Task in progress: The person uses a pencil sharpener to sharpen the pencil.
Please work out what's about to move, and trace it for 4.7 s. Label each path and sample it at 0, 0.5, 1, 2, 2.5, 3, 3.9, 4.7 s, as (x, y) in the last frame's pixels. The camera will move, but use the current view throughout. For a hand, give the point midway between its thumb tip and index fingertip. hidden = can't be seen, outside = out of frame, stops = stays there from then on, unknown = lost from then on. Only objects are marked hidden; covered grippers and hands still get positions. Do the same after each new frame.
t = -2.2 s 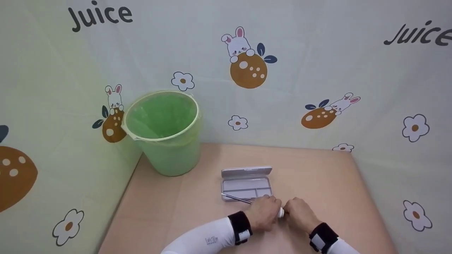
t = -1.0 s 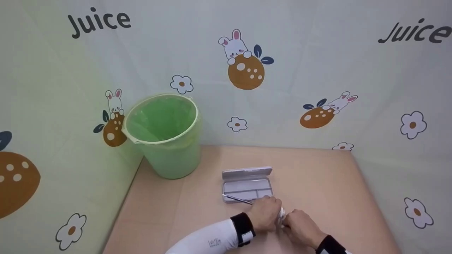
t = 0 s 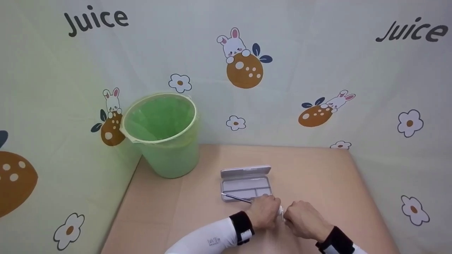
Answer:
right hand: (288, 225) (288, 216) (285, 203) (280, 224) (281, 230) (283, 222) (285, 202) (279, 219)

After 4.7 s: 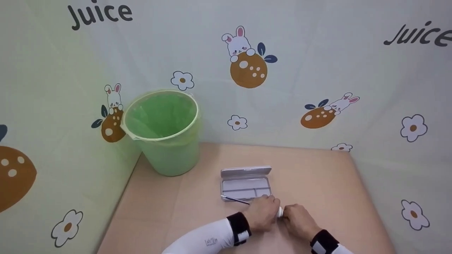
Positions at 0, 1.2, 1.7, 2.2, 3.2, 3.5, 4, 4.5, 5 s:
right hand: (279, 220) (279, 233) (282, 231) (282, 221) (286, 207) (286, 214) (280, 228) (281, 233) (283, 233)

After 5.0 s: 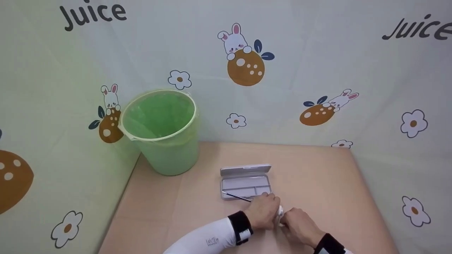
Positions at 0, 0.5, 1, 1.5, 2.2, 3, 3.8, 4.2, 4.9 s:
right hand: (282, 231) (281, 231) (283, 231) (282, 231) (283, 231) (284, 221) (285, 211) (285, 203) (285, 215)

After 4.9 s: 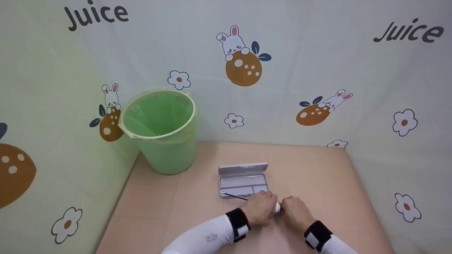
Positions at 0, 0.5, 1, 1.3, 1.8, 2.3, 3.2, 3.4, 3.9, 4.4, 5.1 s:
right hand: (282, 213) (278, 224) (279, 226) (279, 227) (285, 226) (284, 221) (283, 210) (282, 204) (280, 197) (278, 203) (277, 222)

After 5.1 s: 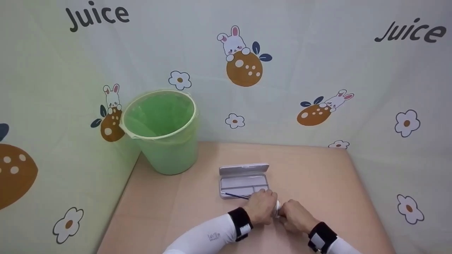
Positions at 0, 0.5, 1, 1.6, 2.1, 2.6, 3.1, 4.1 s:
right hand: (278, 223) (281, 225) (283, 217) (281, 204) (280, 198) (278, 201) (278, 216) (280, 224)

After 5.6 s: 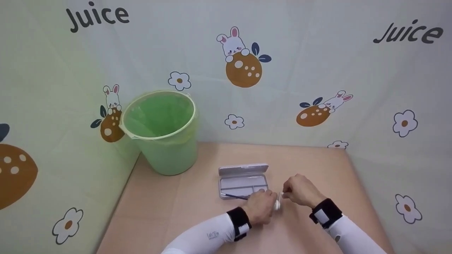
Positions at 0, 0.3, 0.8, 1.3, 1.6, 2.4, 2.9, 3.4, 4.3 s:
right hand: (281, 198) (279, 202) (280, 209) (278, 224) (279, 225) (283, 215) (280, 199) (278, 195) (276, 219)

